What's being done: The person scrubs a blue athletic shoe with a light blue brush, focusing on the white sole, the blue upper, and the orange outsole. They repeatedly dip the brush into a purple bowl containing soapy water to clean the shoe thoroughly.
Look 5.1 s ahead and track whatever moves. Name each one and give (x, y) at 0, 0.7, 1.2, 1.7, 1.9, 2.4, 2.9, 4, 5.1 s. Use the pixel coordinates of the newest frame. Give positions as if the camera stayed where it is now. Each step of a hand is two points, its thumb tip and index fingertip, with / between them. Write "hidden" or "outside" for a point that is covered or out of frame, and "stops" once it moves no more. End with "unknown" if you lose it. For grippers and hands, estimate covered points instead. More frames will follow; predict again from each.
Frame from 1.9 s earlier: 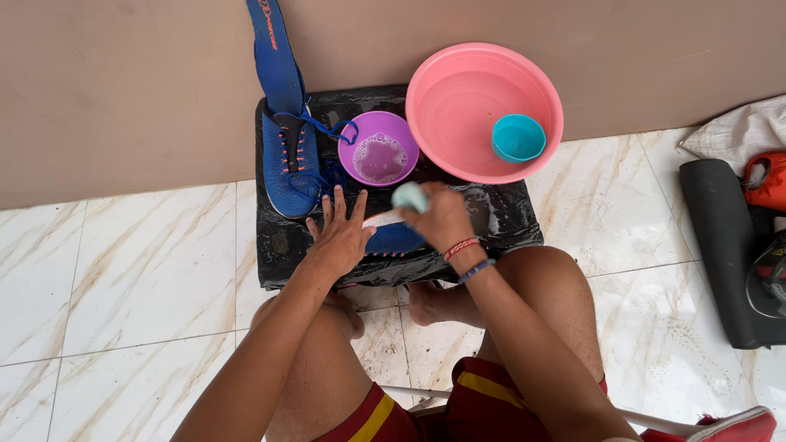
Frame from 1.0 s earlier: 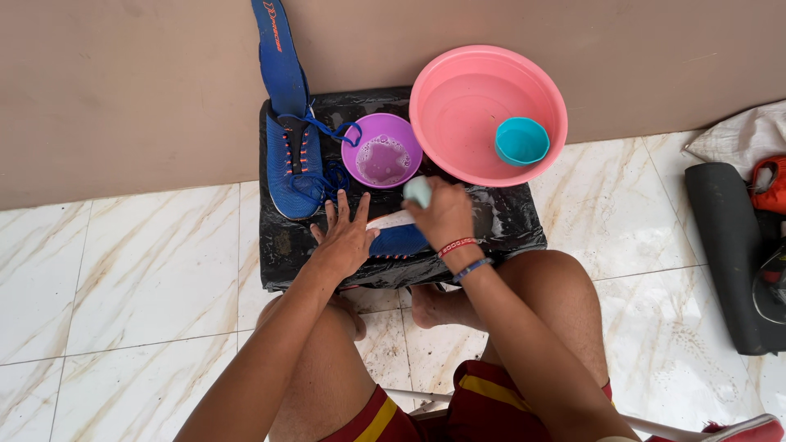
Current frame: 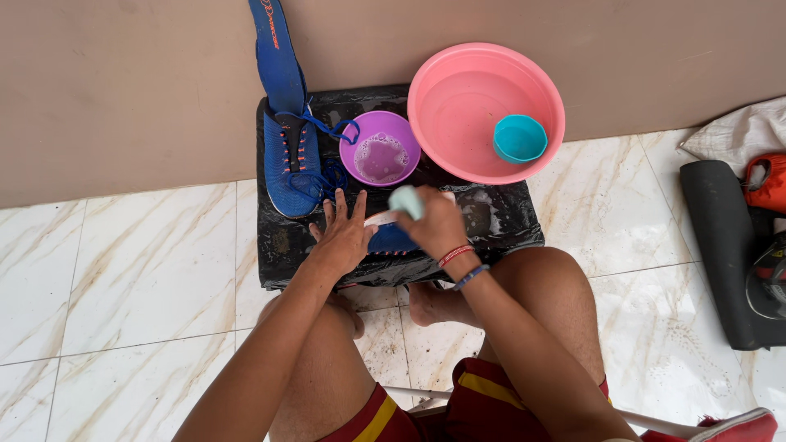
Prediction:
light blue scrub brush: (407, 204) (388, 212) (408, 202) (407, 200) (389, 208) (397, 202) (391, 211) (457, 184) (399, 214)
left hand: (375, 222)/(361, 192) (376, 219)/(361, 191) (373, 222)/(361, 191) (373, 224)/(360, 193) (372, 224)/(358, 193) (358, 226)/(346, 188) (360, 227)/(350, 192) (367, 224)/(375, 209) (371, 215)/(370, 214)
right hand: (394, 214)/(410, 195) (377, 224)/(389, 209) (397, 212)/(413, 183) (396, 214)/(411, 185) (375, 222)/(390, 189) (386, 210)/(400, 184) (381, 222)/(396, 195) (446, 186)/(467, 166) (400, 229)/(393, 200)

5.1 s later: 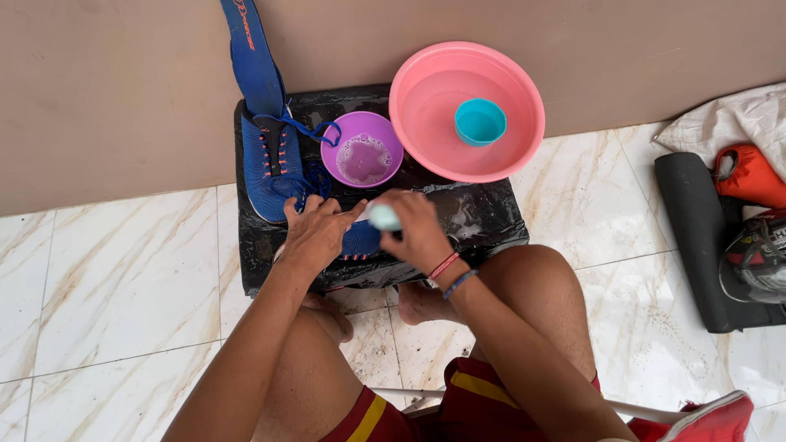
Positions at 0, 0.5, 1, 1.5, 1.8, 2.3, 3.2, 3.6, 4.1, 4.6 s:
light blue scrub brush: (383, 217) (419, 195) (392, 211) (429, 196) (441, 181) (376, 142) (355, 152) (356, 154) (404, 212) (427, 204)
left hand: (354, 219)/(354, 218) (357, 220)/(356, 229) (363, 221)/(354, 229) (346, 234)/(362, 216) (335, 248)/(350, 210) (389, 246)/(384, 207) (398, 238)/(385, 205) (399, 236)/(382, 209) (406, 238)/(382, 195) (405, 237)/(386, 189)
right hand: (385, 232)/(377, 203) (416, 206)/(422, 175) (386, 224)/(389, 193) (424, 197)/(440, 174) (433, 174)/(444, 163) (371, 155)/(381, 125) (357, 164)/(361, 144) (353, 164)/(363, 147) (391, 208)/(402, 213) (416, 202)/(426, 203)

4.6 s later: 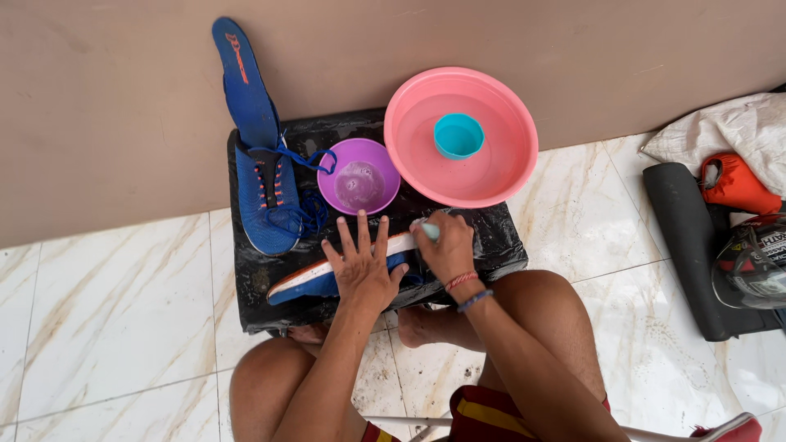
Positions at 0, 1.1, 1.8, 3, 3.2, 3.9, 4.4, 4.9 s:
light blue scrub brush: (426, 231) (409, 250) (414, 239) (395, 259) (407, 247) (399, 258) (420, 231) (399, 243)
left hand: (405, 264)/(384, 217) (401, 261)/(374, 214) (395, 262)/(376, 216) (384, 272)/(374, 208) stops
right hand: (415, 229)/(425, 231) (394, 248)/(407, 248) (402, 236)/(413, 239) (385, 260)/(392, 262) (394, 247)/(402, 246) (389, 256)/(397, 262) (412, 226)/(421, 232) (389, 234)/(403, 245)

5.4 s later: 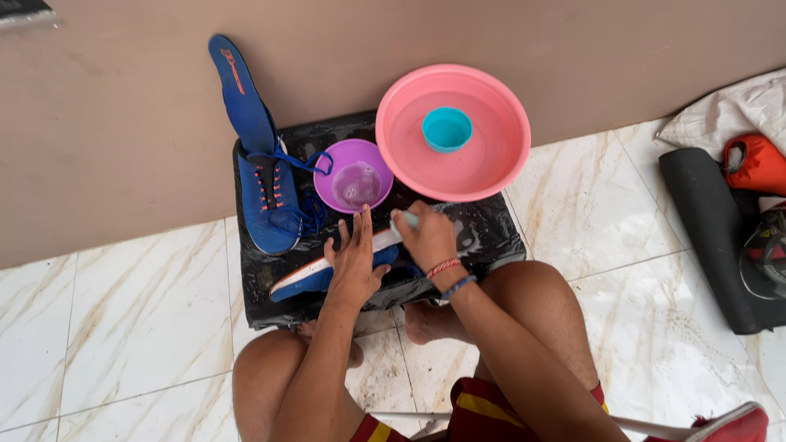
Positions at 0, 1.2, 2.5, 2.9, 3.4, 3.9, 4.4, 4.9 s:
light blue scrub brush: (407, 222) (409, 222) (416, 229) (420, 231) (420, 239) (423, 228) (420, 221) (412, 228)
left hand: (386, 268)/(366, 205) (388, 262)/(376, 228) (388, 263)/(377, 234) stops
right hand: (398, 213)/(410, 220) (396, 216)/(407, 221) (416, 210)/(420, 223) (424, 208)/(424, 224) (421, 210)/(417, 225) (425, 205)/(428, 225) (418, 206)/(421, 225) (406, 219)/(412, 237)

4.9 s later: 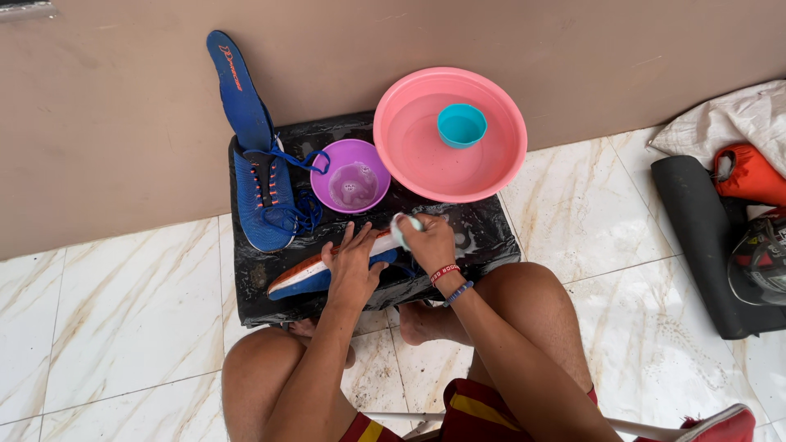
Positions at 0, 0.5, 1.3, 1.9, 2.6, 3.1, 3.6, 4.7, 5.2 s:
light blue scrub brush: (407, 228) (400, 235) (397, 230) (402, 228) (406, 223) (389, 248) (409, 224) (433, 199) (425, 195)
blue athletic shoe with white and orange sole: (343, 263) (342, 265) (339, 267) (341, 265) (342, 264) (340, 263) (339, 258) (363, 234) (369, 221)
left hand: (384, 261)/(377, 233) (385, 261)/(377, 232) (376, 258)/(358, 235) (376, 259)/(361, 234) (377, 262)/(362, 237) (373, 257)/(363, 233) (368, 253)/(361, 230) (370, 241)/(353, 211) (361, 238)/(349, 201)
right hand: (401, 220)/(406, 238) (394, 233)/(402, 244) (384, 234)/(399, 237) (393, 228)/(401, 231) (398, 220)/(408, 226) (375, 245)/(384, 255) (405, 215)/(411, 224) (450, 178)/(445, 208) (429, 182)/(431, 206)

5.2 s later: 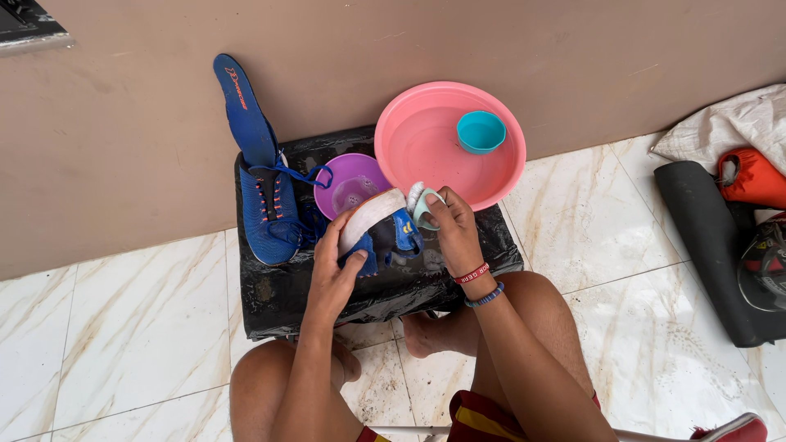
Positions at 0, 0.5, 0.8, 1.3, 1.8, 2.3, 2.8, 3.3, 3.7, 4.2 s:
light blue scrub brush: (425, 206) (402, 192) (360, 178) (350, 192) (348, 178) (313, 215) (333, 207) (342, 222) (325, 242) (356, 188)
blue athletic shoe with white and orange sole: (371, 233) (331, 225) (311, 230) (303, 231) (309, 229) (306, 247) (316, 243) (321, 240) (317, 235) (344, 229)
left hand: (363, 250)/(351, 214) (353, 239)/(298, 192) (332, 238)/(279, 199) (319, 243)/(263, 199) (330, 242)/(276, 202) (351, 248)/(298, 211) (352, 252)/(306, 207) (352, 251)/(315, 201) (352, 241)/(318, 197) (364, 250)/(327, 202)
right hand: (429, 193)/(431, 217) (403, 175)/(406, 194) (352, 176)/(361, 169) (341, 200)/(346, 192) (348, 190)/(345, 186) (298, 236)/(313, 215) (315, 224)/(330, 202) (320, 236)/(338, 217) (305, 259)/(319, 246) (332, 198)/(350, 182)

